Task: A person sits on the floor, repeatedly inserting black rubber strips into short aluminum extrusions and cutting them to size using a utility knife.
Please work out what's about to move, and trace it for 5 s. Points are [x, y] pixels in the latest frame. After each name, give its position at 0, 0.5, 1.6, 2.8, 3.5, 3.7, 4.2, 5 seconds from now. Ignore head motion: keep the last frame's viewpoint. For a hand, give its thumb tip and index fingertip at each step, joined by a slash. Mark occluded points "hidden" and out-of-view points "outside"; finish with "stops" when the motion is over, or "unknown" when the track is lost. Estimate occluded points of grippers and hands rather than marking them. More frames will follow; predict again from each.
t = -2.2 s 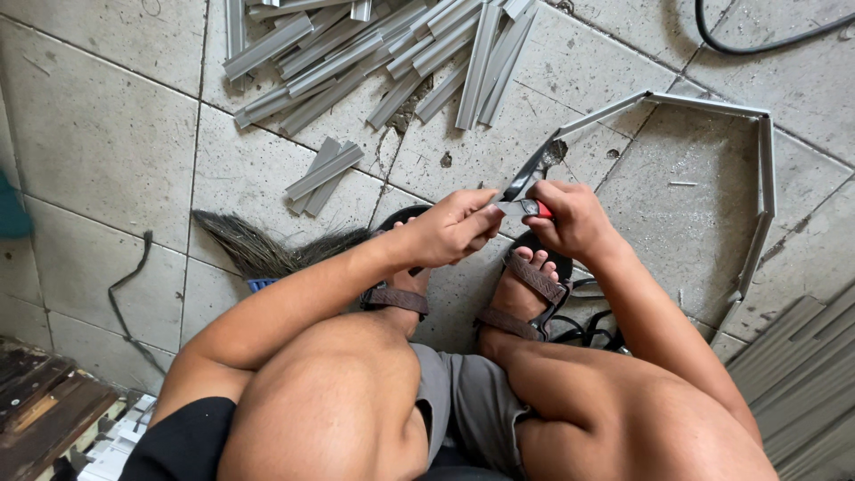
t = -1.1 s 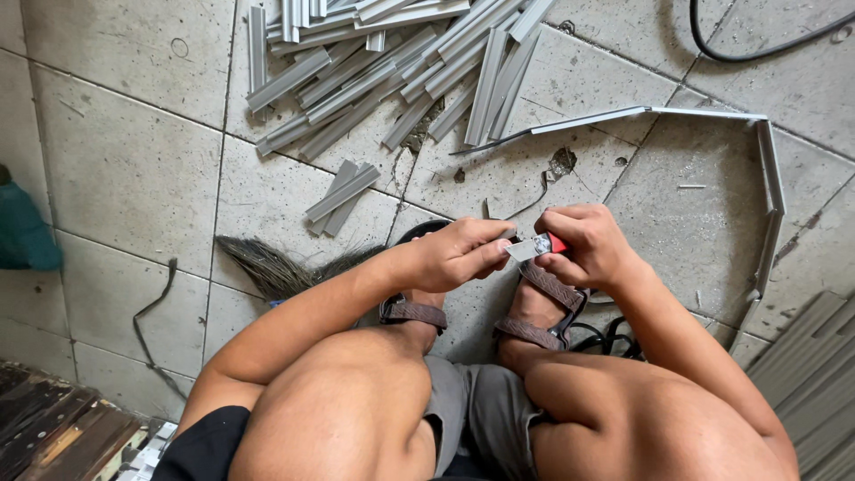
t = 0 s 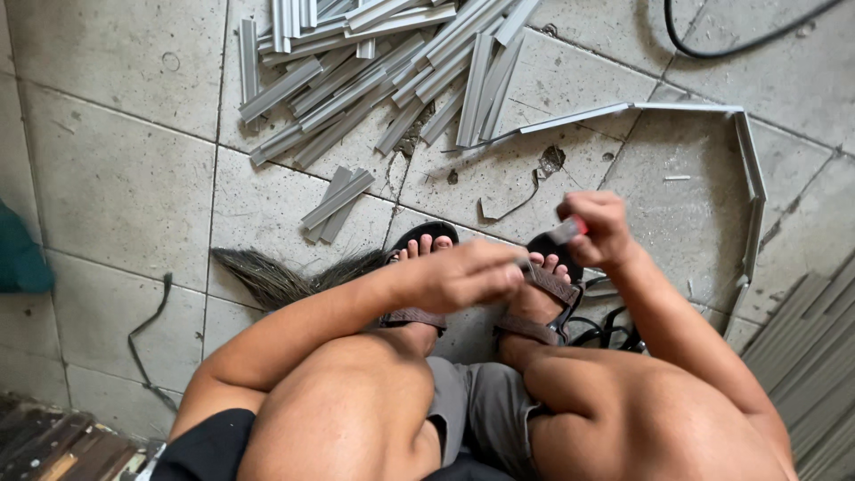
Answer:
red utility knife: [572, 228] [542, 263] [552, 259] [557, 243] [625, 151] [649, 115] [614, 233] [643, 197]
long black rubber strip: [484, 143] [484, 143] [484, 143] [484, 143] [484, 143] [484, 143] [576, 206] [578, 197]
short aluminum extrusion: [518, 265] [518, 256] [524, 255] [527, 262] [342, 217] [319, 215] stops
short aluminum extrusion: [574, 118] [574, 118] [574, 118] [574, 118] [574, 118] [574, 118] [526, 216] [499, 258]
short aluminum extrusion: [687, 107] [687, 107] [687, 107] [687, 107] [687, 107] [695, 112] [622, 184] [651, 147]
short aluminum extrusion: [749, 155] [749, 155] [749, 155] [749, 155] [749, 155] [749, 155] [675, 192] [706, 150]
short aluminum extrusion: [752, 239] [752, 239] [752, 239] [752, 239] [752, 239] [752, 239] [700, 244] [701, 221]
short aluminum extrusion: [732, 315] [732, 315] [732, 315] [732, 315] [716, 317] [711, 318] [701, 319] [700, 319]
left hand: [517, 268]/[500, 290] [518, 267]/[498, 295] [526, 264]/[500, 289] [529, 267]/[504, 293] [393, 214]/[369, 208] [375, 218]/[352, 205] [573, 216]/[550, 208] [558, 212]/[561, 231]
right hand: [569, 252]/[557, 231] [546, 285]/[532, 256] [553, 279]/[544, 249] [554, 251]/[550, 230] [607, 148]/[626, 126] [648, 120]/[653, 90] [585, 197]/[580, 201] [629, 152]/[623, 157]

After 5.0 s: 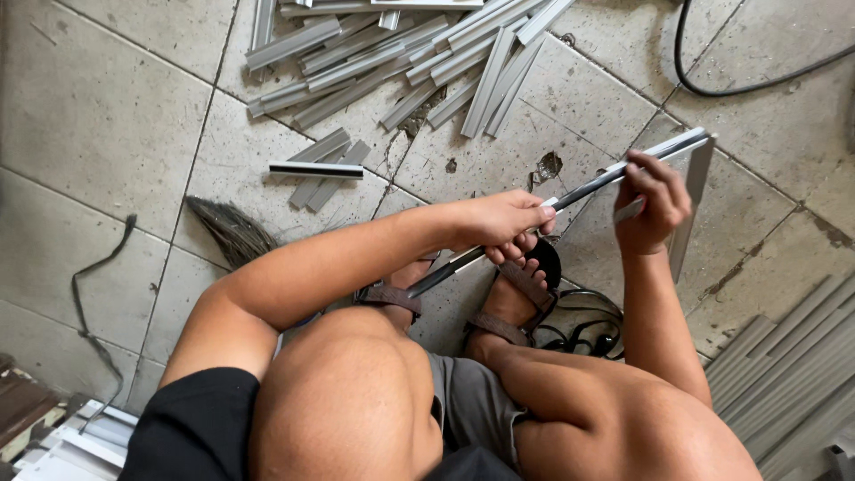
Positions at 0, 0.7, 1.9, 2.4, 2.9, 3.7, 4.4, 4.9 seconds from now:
red utility knife: [633, 208] [616, 196] [616, 185] [623, 179] [613, 202] [538, 239] [535, 229] [554, 222]
long black rubber strip: [574, 196] [594, 171] [595, 147] [600, 153] [591, 165] [581, 193] [584, 175] [570, 120]
short aluminum extrusion: [488, 246] [504, 238] [513, 221] [512, 219] [497, 221] [493, 227] [500, 230] [502, 255]
short aluminum extrusion: [655, 154] [651, 138] [663, 115] [664, 121] [651, 130] [634, 148] [619, 145] [598, 127]
short aluminum extrusion: [699, 171] [691, 161] [689, 154] [689, 156] [682, 158] [677, 161] [671, 161] [669, 167]
left hand: [552, 210]/[551, 229] [557, 202]/[559, 223] [558, 185]/[560, 211] [558, 185]/[560, 209] [537, 194]/[540, 213] [519, 227]/[516, 249] [521, 225]/[518, 247] [519, 243]/[519, 264]
right hand: [628, 164]/[622, 168] [577, 176]/[570, 177] [570, 172]/[568, 181] [569, 171]/[569, 185] [555, 190]/[557, 201] [542, 251]/[525, 234] [535, 244]/[530, 232] [563, 214]/[547, 227]

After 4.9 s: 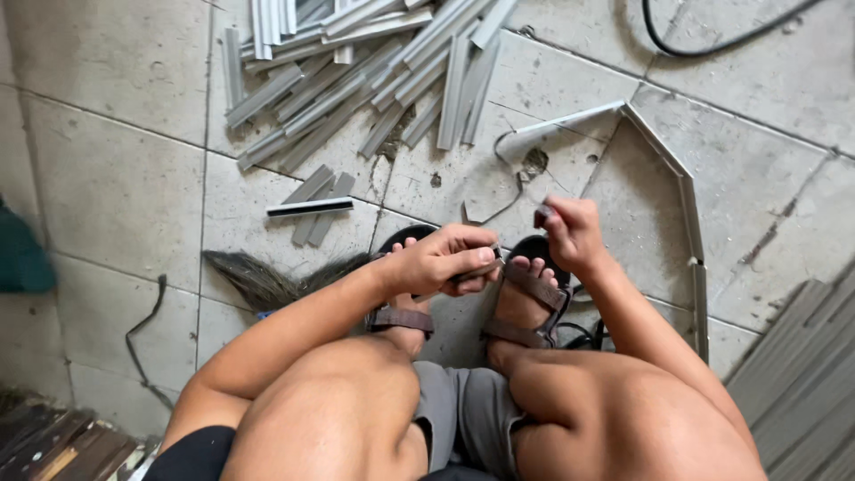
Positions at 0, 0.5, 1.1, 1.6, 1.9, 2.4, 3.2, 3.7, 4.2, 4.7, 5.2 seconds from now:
red utility knife: [544, 216] [628, 129] [600, 254] [651, 167] [632, 159] [650, 149] [658, 149] [666, 143] [614, 159] [627, 153] [612, 167]
long black rubber strip: [500, 144] [500, 144] [547, 253] [549, 204] [568, 193] [556, 194] [559, 179] [565, 176] [546, 156] [551, 148] [536, 143]
short aluminum extrusion: [474, 269] [324, 198] [317, 204] [312, 209] stops
short aluminum extrusion: [568, 120] [568, 120] [501, 248] [482, 226] [495, 229] [495, 237] [495, 232] [498, 238] [500, 230] stops
short aluminum extrusion: [655, 139] [639, 160] [616, 193] [598, 159] [587, 137] [619, 106] [631, 98] [644, 84] [581, 93] [592, 84] [582, 78]
short aluminum extrusion: [691, 218] [691, 218] [665, 197] [659, 164] [656, 143] [650, 108] [661, 100] [667, 92] [610, 105] stops
short aluminum extrusion: [700, 310] [692, 286] [683, 259] [673, 251] [667, 247] [657, 239] [659, 231] [651, 217] [643, 203] [642, 203] [638, 195]
short aluminum extrusion: hidden hidden [687, 344] hidden hidden hidden hidden hidden [659, 283] [656, 279] [654, 277]
left hand: [496, 251]/[501, 271] [344, 200]/[343, 187] [564, 223]/[546, 220] [564, 176]/[554, 204] [557, 153]/[556, 193] [552, 159]/[552, 206] [542, 163]/[545, 209] [546, 179]/[541, 220] [541, 165]/[543, 205] [541, 173]/[542, 212] [541, 160]/[544, 199]
right hand: [549, 208]/[540, 221] [606, 139]/[630, 107] [587, 208]/[576, 207] [612, 167]/[572, 167] [574, 148]/[576, 164] [583, 137]/[598, 137] [592, 137]/[602, 132] [610, 125]/[613, 119] [547, 158]/[552, 151] [566, 133]/[570, 133] [546, 158]/[549, 159]

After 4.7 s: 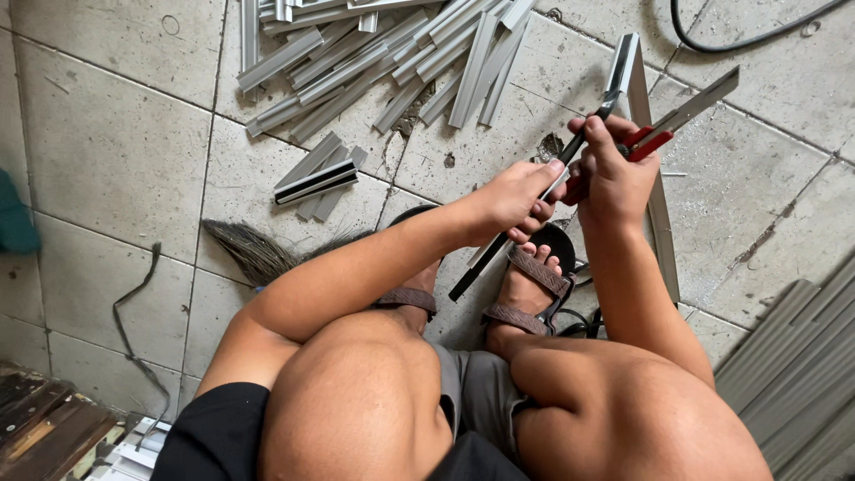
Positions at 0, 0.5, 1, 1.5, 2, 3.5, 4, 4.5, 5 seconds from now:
red utility knife: [647, 142] [631, 156] [635, 148] [636, 135] [636, 128] [552, 222] [554, 233] [549, 224] [649, 169]
long black rubber strip: [594, 120] [585, 115] [593, 103] [601, 92] [603, 83] [561, 156] [561, 165] [557, 160] [448, 72]
short aluminum extrusion: [518, 218] [514, 214] [517, 216] [516, 221] [520, 221] [502, 216] [497, 230] [497, 236] [344, 160]
short aluminum extrusion: [621, 69] [614, 63] [615, 54] [621, 50] [623, 40] [596, 78] [592, 88] [589, 86] [548, 57]
short aluminum extrusion: [639, 87] [633, 88] [630, 87] [630, 84] [627, 79] [632, 90] [632, 95] [633, 98] [617, 98]
short aluminum extrusion: [668, 267] [665, 265] [663, 264] [663, 264] [659, 263] [675, 248] [680, 250] [683, 255] [673, 256]
left hand: [561, 157]/[559, 197] [563, 144]/[562, 184] [567, 148]/[567, 190] [564, 149]/[566, 192] [567, 152]/[560, 192] [533, 212]/[532, 219] [533, 220]/[532, 230] [535, 225]/[533, 238] [385, 177]/[380, 170]
right hand: [589, 119]/[591, 120] [566, 144]/[567, 146] [579, 131]/[576, 134] [593, 115]/[589, 119] [593, 107]/[590, 116] [560, 234]/[538, 225] [558, 243]/[539, 230] [553, 223]/[543, 217] [617, 155]/[630, 151]

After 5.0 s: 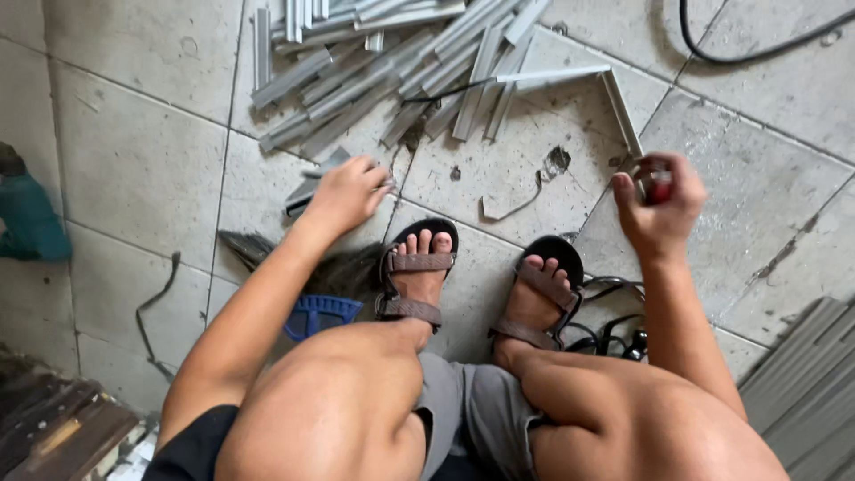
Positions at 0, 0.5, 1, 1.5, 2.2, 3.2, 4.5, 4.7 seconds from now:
red utility knife: [656, 184] [632, 212] [646, 178] [632, 195] [612, 193] [607, 187] stops
long black rubber strip: [452, 91] [443, 171] [517, 209] [573, 208] [585, 172] [592, 138] [598, 129] [600, 129]
short aluminum extrusion: [350, 180] [322, 207] stops
short aluminum extrusion: [550, 75] [504, 173] [481, 227] [516, 240] [507, 242] [503, 239] stops
short aluminum extrusion: [621, 114] [585, 184] [581, 193] [625, 173] [636, 136] [648, 113] stops
short aluminum extrusion: hidden hidden hidden [661, 190] [672, 172] stops
short aluminum extrusion: [677, 277] [672, 277] [668, 276] [657, 262] stops
left hand: [391, 195]/[387, 188] [511, 184]/[514, 116] [543, 221]/[530, 222] [571, 216]/[571, 233] [563, 196]/[564, 218] [549, 189]/[554, 216] [550, 183]/[546, 220] [552, 182]/[547, 221]
right hand: [622, 171]/[637, 165] [632, 192]/[621, 192] [638, 186]/[634, 157] [586, 183]/[573, 183] [603, 164]/[581, 165] [569, 163]/[567, 167] [579, 158]/[575, 161] [580, 158]/[576, 161]

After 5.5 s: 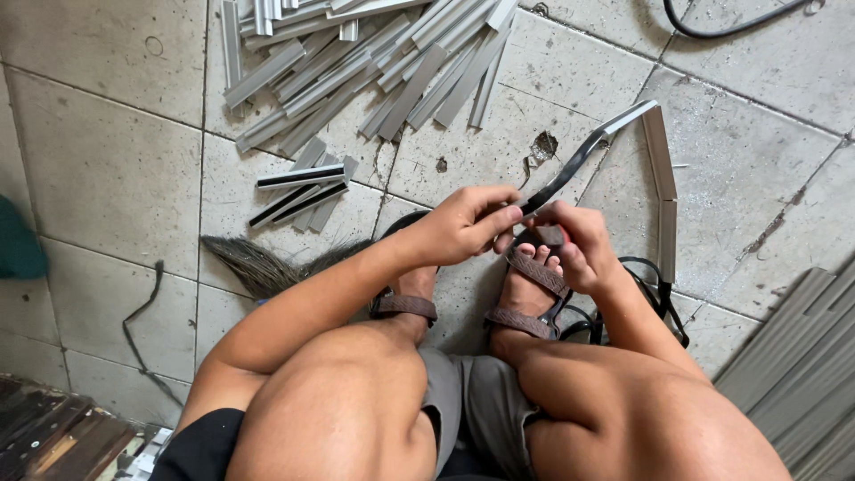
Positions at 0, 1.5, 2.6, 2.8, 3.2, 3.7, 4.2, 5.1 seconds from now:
red utility knife: [552, 235] [645, 172] [592, 197] [580, 191] [674, 156] [702, 111] [635, 143] [619, 146]
long black rubber strip: [566, 171] [518, 32] [536, 176] [553, 184] [580, 159] [583, 146] [561, 126] [555, 127]
short aluminum extrusion: [481, 224] [302, 156] [289, 158] stops
short aluminum extrusion: [628, 118] [570, 85] [508, 202] [518, 215] [496, 208] [486, 215] [494, 212] [497, 207]
short aluminum extrusion: [659, 154] hidden [599, 177] [598, 168] [674, 110] [681, 83] [631, 68] [626, 75]
short aluminum extrusion: [667, 242] hidden hidden hidden [802, 180] [734, 142] [671, 108] [672, 120]
left hand: [516, 210]/[531, 221] [374, 159]/[366, 128] [528, 183]/[531, 197] [538, 185]/[556, 191] [537, 187]/[553, 188] [538, 183]/[544, 206] [535, 180]/[544, 200] [532, 174]/[543, 193]
right hand: [563, 251]/[529, 222] [640, 174]/[640, 158] [570, 184]/[542, 199] [568, 169]/[544, 207] [613, 133]/[618, 151] [660, 85]/[674, 114] [620, 119]/[595, 121] [558, 132]/[575, 119]

